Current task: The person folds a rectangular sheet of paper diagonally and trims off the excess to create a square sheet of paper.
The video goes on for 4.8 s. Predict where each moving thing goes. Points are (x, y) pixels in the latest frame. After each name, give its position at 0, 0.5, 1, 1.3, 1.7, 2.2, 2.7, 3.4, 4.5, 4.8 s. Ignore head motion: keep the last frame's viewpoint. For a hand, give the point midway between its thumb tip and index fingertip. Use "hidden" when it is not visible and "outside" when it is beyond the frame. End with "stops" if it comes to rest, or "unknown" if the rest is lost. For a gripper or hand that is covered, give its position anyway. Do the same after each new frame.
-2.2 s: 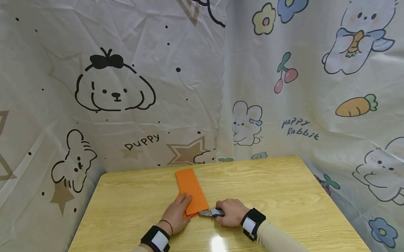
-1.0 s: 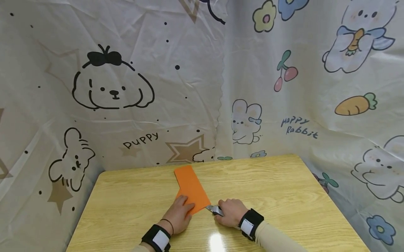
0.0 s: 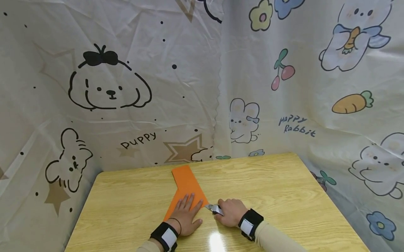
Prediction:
utility knife: (218, 210) (220, 209) (219, 207) (220, 207) (219, 205) (219, 205) (218, 204) (219, 203) (217, 201) (217, 200)
right hand: (213, 209) (216, 208) (214, 206) (216, 206) (214, 205) (214, 204) (213, 203) (214, 202) (212, 199) (212, 199)

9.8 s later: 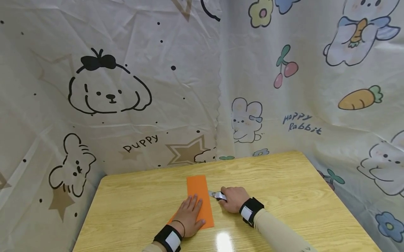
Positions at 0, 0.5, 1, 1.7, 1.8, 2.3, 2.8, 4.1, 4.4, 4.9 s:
utility knife: (222, 197) (221, 195) (221, 194) (219, 191) stops
right hand: (216, 196) (216, 194) (215, 193) (214, 190) stops

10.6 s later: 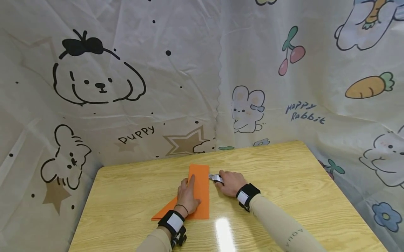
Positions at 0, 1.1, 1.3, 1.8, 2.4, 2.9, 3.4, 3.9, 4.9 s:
utility knife: (220, 179) (224, 180) (223, 182) (218, 177) (215, 174) (217, 172) (223, 176) (243, 187) (255, 185)
left hand: (194, 185) (194, 181) (193, 178) (196, 186) (198, 191) (198, 191) (199, 191) (203, 193) (196, 190)
right hand: (214, 179) (219, 180) (217, 182) (213, 177) (211, 175) (215, 174) (221, 178) (234, 182) (250, 179)

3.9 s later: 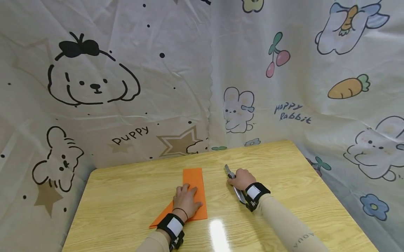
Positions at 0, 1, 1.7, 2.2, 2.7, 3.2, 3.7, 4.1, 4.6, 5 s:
orange paper sheet: (196, 194) (196, 196) (186, 198) (190, 203) (194, 202) (195, 200) (195, 199) (196, 199) (192, 193) (188, 192)
orange paper strip: hidden hidden (195, 186) (198, 188) (213, 187) (227, 184) stops
utility knife: (235, 184) (246, 183) stops
left hand: (196, 192) (190, 189) (189, 203) (189, 203) (189, 204) (189, 202) (188, 203) (188, 202) (186, 200) (182, 200)
right hand: (227, 180) (242, 177) (188, 199) (191, 201) (206, 196) (217, 193) (217, 192) (204, 192) (187, 204) (188, 200)

